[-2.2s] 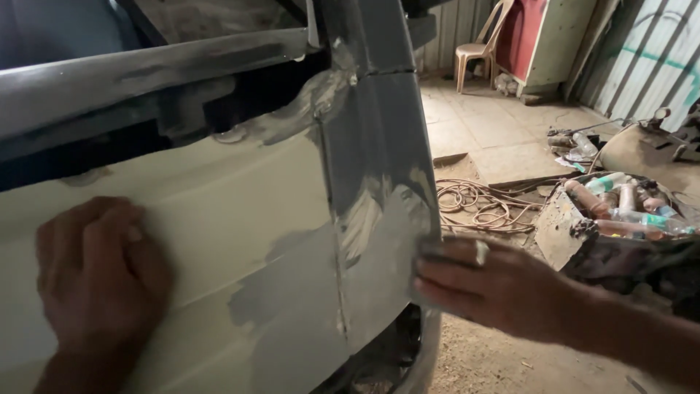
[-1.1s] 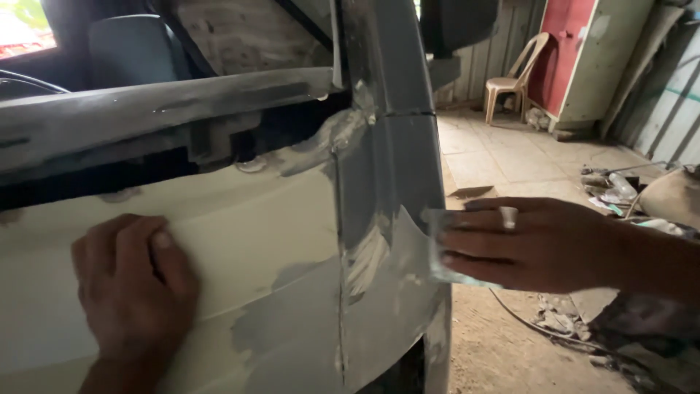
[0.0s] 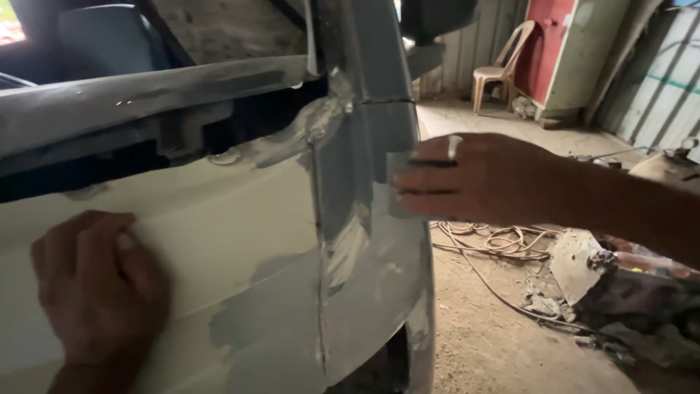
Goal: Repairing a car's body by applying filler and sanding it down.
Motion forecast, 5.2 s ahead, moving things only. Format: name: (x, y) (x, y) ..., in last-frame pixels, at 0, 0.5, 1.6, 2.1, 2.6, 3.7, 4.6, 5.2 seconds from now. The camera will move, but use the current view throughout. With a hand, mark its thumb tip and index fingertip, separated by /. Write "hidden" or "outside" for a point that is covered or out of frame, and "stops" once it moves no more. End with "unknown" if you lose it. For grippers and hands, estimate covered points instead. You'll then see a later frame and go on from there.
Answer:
flat metal filler spreader: (402, 184) (465, 313) (416, 336) (389, 364) (379, 378) outside outside (392, 363)
left hand: (118, 239)/(124, 236) (102, 249)/(109, 235) (125, 228)/(124, 194) (175, 209)/(168, 182) (172, 216)/(170, 173) (166, 198)/(166, 175) (162, 212)/(167, 176) (180, 220)/(182, 178)
right hand: (451, 191)/(392, 198) (466, 324)/(473, 313) (417, 350)/(417, 314) (394, 379)/(399, 339) (382, 390)/(391, 357) outside/(386, 383) outside/(409, 379) outside/(399, 377)

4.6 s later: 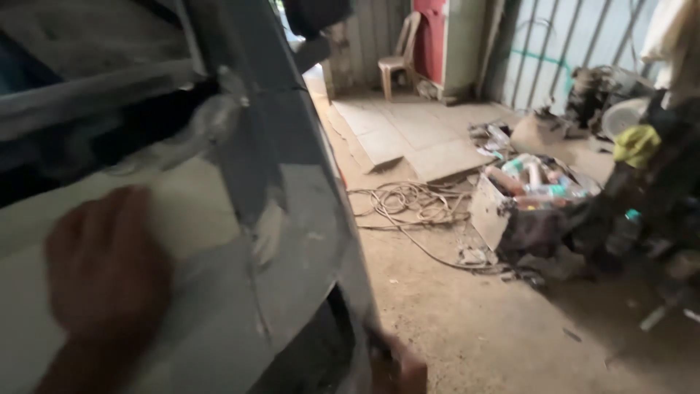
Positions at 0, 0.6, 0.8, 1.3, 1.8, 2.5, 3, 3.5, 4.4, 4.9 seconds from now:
flat metal filler spreader: (377, 345) (356, 312) (351, 297) (354, 298) (359, 259) (371, 249) (365, 226) (384, 202) (303, 180) (345, 216)
left hand: (139, 224)/(138, 192) (157, 228)/(152, 192) (164, 227)/(157, 191) (164, 226)/(160, 191) (171, 228)/(164, 193) (174, 228)/(172, 195) (176, 230)/(175, 195) (162, 226)/(154, 191) (118, 225)/(107, 188) (114, 229)/(105, 189)
right hand: (374, 341)/(373, 326) (377, 340)/(364, 319) (365, 329)/(348, 308) (366, 324)/(347, 300) (373, 279)/(362, 265) (390, 271)/(368, 263) (388, 242)/(367, 239) (390, 210)/(392, 194) (299, 188)/(304, 186) (347, 224)/(351, 222)

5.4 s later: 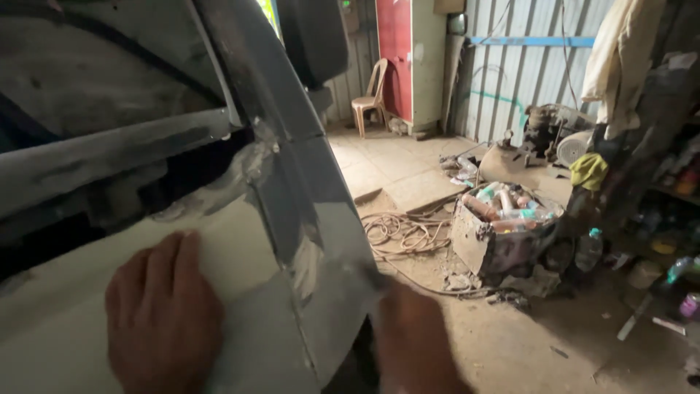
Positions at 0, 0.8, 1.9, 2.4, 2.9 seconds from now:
flat metal filler spreader: (372, 279) (387, 293) hidden hidden hidden
left hand: (192, 269)/(188, 236) (201, 277)/(197, 246) (206, 331)/(218, 282) outside outside
right hand: (378, 294)/(365, 270) (397, 310)/(391, 290) unknown

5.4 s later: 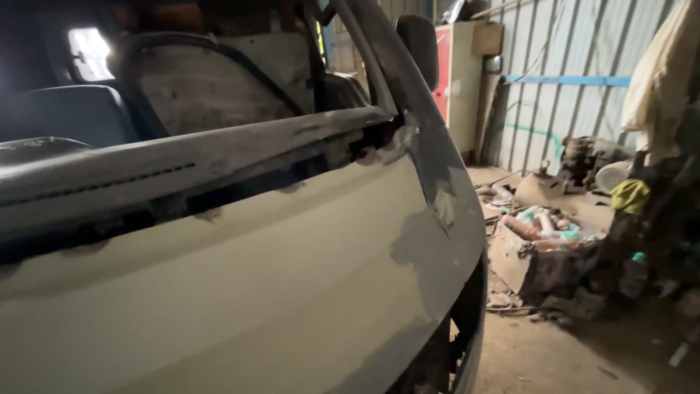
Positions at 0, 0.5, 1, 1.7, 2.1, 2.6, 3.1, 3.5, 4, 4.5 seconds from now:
flat metal filler spreader: hidden hidden (501, 324) (495, 283) (510, 325) (494, 317) (487, 295) (492, 279) (505, 287) (521, 294)

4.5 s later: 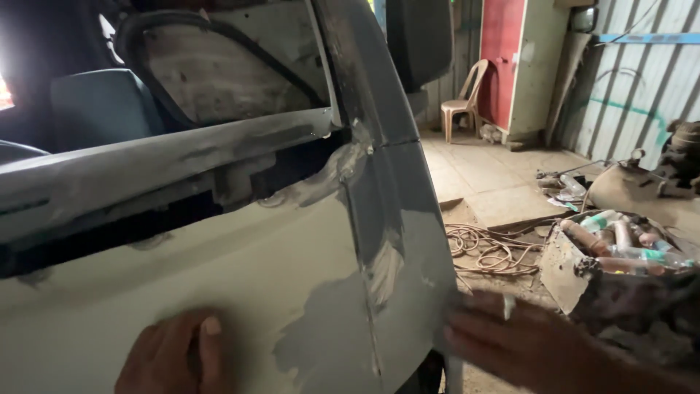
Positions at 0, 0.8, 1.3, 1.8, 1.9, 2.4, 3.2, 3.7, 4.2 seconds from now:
flat metal filler spreader: (451, 323) (439, 247) (456, 244) (468, 231) (457, 219) (485, 256) hidden hidden hidden
left hand: (211, 317)/(204, 317) (206, 323)/(194, 324) (194, 318)/(180, 325) (203, 321)/(190, 326) (204, 317)/(192, 323) (198, 319)/(189, 325) (198, 317)/(194, 317) (202, 307)/(198, 314) (197, 303)/(194, 309)
right hand: (468, 356)/(442, 333) (475, 274)/(440, 260) (489, 261)/(455, 249) (503, 245)/(468, 240) (496, 232)/(458, 228) (525, 258)/(486, 252) (484, 244)/(483, 240) (427, 309)/(392, 273) (441, 300)/(388, 250)

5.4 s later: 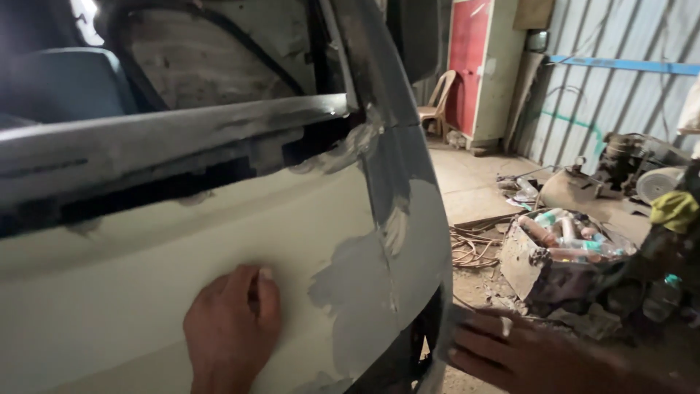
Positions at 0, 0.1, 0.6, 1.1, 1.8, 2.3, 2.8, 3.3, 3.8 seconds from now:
flat metal filler spreader: (448, 334) (441, 332) (452, 308) (443, 311) (445, 305) (447, 287) (462, 276) (443, 322) (454, 330)
left hand: (262, 277)/(259, 278) (265, 278)/(261, 282) (275, 281)/(270, 294) (275, 280)/(269, 291) (273, 279)/(269, 291) (275, 280)/(271, 293) (274, 281)/(271, 296) (280, 278)/(274, 293) (281, 279)/(276, 295)
right hand: (478, 374)/(456, 351) (468, 355)/(445, 344) (486, 329)/(461, 320) (470, 333)/(440, 326) (478, 326)/(446, 314) (481, 309)/(450, 297) (504, 300)/(464, 282) (453, 360)/(431, 334) (505, 356)/(465, 333)

